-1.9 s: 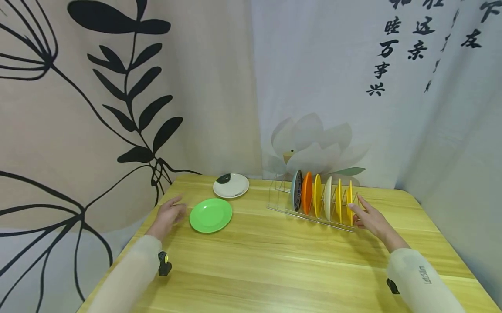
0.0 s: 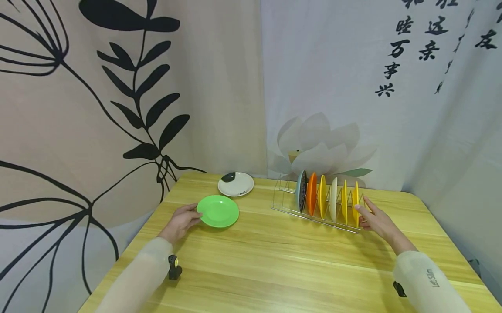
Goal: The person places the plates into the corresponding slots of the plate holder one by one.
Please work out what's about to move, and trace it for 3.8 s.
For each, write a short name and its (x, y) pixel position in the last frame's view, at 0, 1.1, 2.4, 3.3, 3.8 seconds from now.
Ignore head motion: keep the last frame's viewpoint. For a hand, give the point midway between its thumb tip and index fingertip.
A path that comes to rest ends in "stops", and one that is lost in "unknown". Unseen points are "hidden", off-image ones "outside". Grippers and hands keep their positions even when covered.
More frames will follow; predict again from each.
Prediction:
green plate: (218, 211) (223, 216) (228, 195) (246, 179) (254, 173)
left hand: (197, 209) (202, 211) (208, 188) (225, 172) (236, 164)

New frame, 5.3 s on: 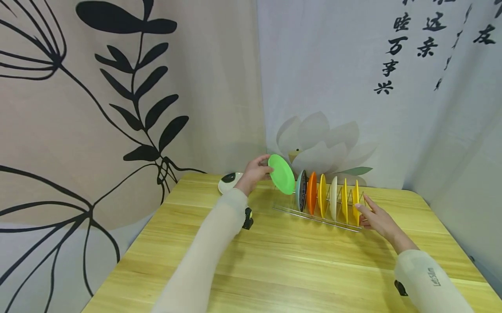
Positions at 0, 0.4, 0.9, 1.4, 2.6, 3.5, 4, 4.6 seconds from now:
green plate: (282, 174) (286, 180) (289, 182) (291, 188) stops
left hand: (268, 163) (274, 167) (277, 170) (272, 170) (230, 175) (216, 191) (218, 189) (221, 188)

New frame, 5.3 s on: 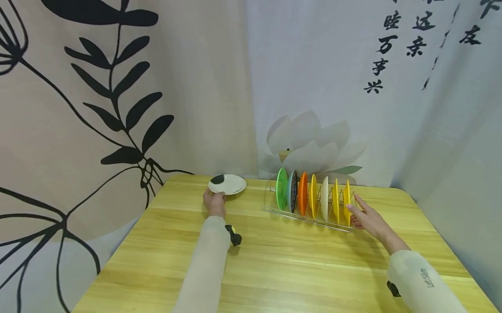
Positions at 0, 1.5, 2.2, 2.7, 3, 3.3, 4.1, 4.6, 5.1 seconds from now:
white plate with a dark patch: (227, 184) (226, 191) (224, 191) (225, 184) (227, 178) (232, 173) (251, 170) (260, 173) (265, 174)
left hand: (213, 191) (208, 193) (205, 191) (206, 182) (208, 176) (212, 172) (232, 166) (243, 167) (249, 165)

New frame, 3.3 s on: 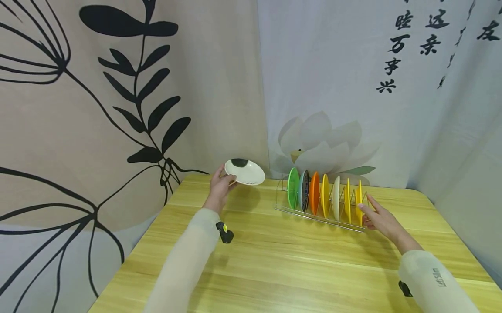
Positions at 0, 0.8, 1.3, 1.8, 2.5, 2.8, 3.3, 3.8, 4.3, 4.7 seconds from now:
white plate with a dark patch: (245, 171) (263, 169) (272, 172) (277, 173) (279, 173) (282, 176) (283, 185) (283, 185) (283, 185) (279, 180)
left hand: (226, 170) (245, 166) (256, 166) (261, 165) (267, 165) (271, 168) (267, 171) (264, 179) (269, 191) (279, 195)
right hand: (358, 199) (359, 199) (359, 199) (358, 199) (358, 199) (358, 199) (358, 199) (359, 200) (357, 202) (352, 208)

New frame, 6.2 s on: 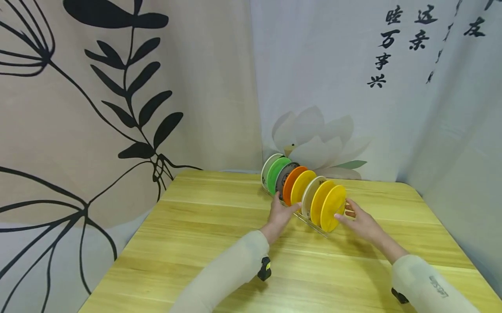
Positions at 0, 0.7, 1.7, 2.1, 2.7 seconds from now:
green plate: (275, 173) (271, 166) (283, 161) stops
white plate with a dark patch: (267, 169) (265, 161) (283, 153) stops
wire plate rack with colorful plates: (304, 196) (296, 196) (282, 197) stops
left hand: (284, 196) (279, 202) (258, 209) stops
right hand: (336, 205) (321, 215) (291, 232) (299, 219) (298, 217)

